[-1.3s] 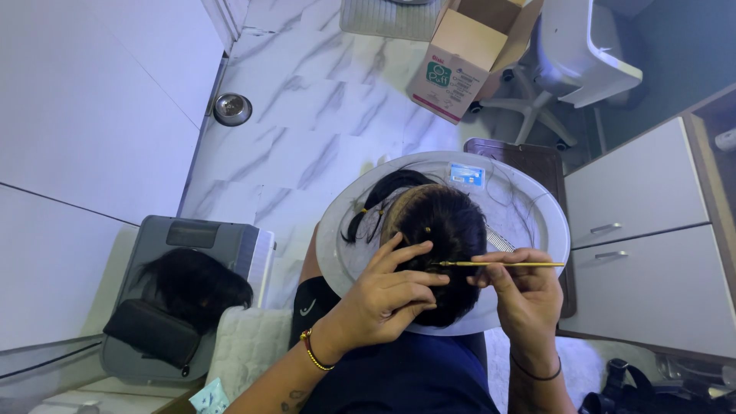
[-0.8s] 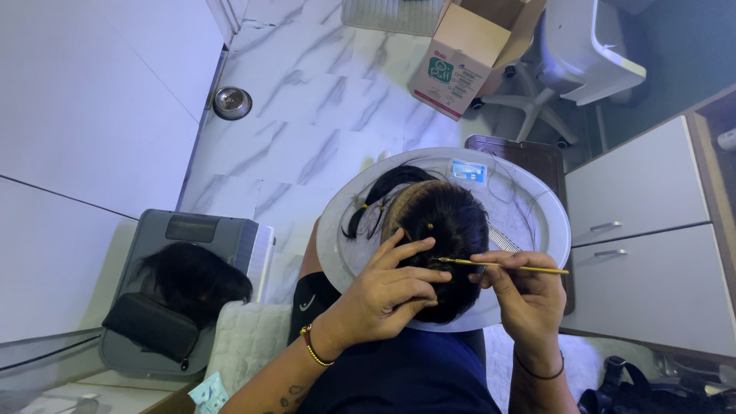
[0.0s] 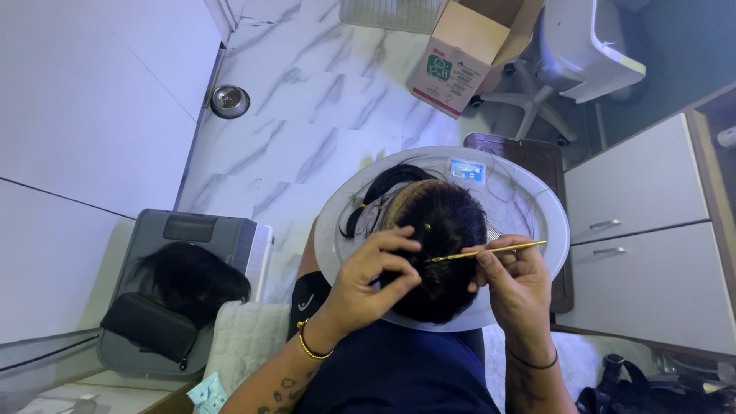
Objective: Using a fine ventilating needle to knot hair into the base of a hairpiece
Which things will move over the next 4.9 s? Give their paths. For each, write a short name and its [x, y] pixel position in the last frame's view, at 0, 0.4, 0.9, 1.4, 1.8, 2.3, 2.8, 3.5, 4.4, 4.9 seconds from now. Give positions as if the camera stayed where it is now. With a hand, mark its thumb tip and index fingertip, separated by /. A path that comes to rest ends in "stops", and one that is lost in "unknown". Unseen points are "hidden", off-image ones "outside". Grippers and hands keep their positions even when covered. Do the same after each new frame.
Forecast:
gold ventilating needle: [488, 251] [488, 252] [493, 256] [502, 255] [549, 221] [501, 261] [503, 267] [486, 249] [492, 259] [505, 250]
left hand: [415, 276]/[415, 276] [406, 260]/[405, 262] [409, 260]/[411, 260] [409, 255]/[410, 256] [415, 275]/[414, 275] [432, 300]/[428, 304] [432, 300]/[427, 304] [414, 261]/[412, 260] [415, 257]/[416, 259] [417, 259]/[419, 261]
right hand: [484, 253]/[494, 248] [485, 253]/[494, 249] [491, 256]/[505, 253] [498, 255]/[510, 255] [547, 218]/[554, 223] [493, 264]/[512, 260] [492, 267]/[509, 266] [483, 251]/[495, 246] [490, 261]/[500, 258] [501, 249]/[509, 251]

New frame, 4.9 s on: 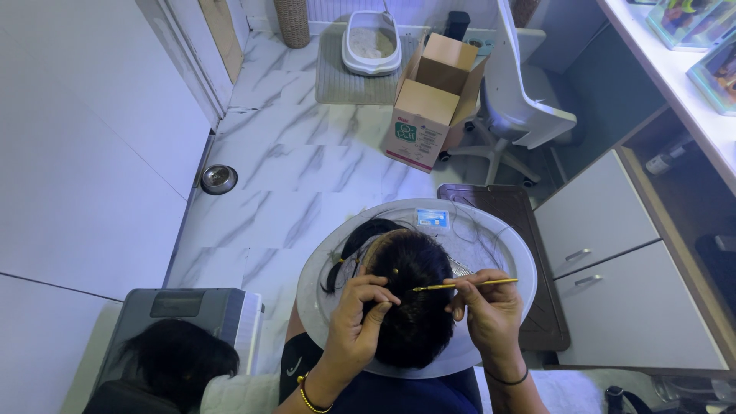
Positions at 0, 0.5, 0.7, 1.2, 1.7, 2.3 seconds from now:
gold ventilating needle: [466, 284] [468, 274] [471, 271] [511, 255] [477, 291] [466, 298]
left hand: [384, 301]/[386, 302] [385, 304]/[386, 305] [386, 304]/[386, 305] [399, 331]/[400, 334] [406, 339]/[402, 342] [403, 344]/[402, 348]
right hand: [462, 284]/[470, 285] [467, 274]/[475, 274] [470, 269]/[477, 270] [508, 252]/[516, 257] [482, 287]/[483, 286] [463, 300]/[475, 296]

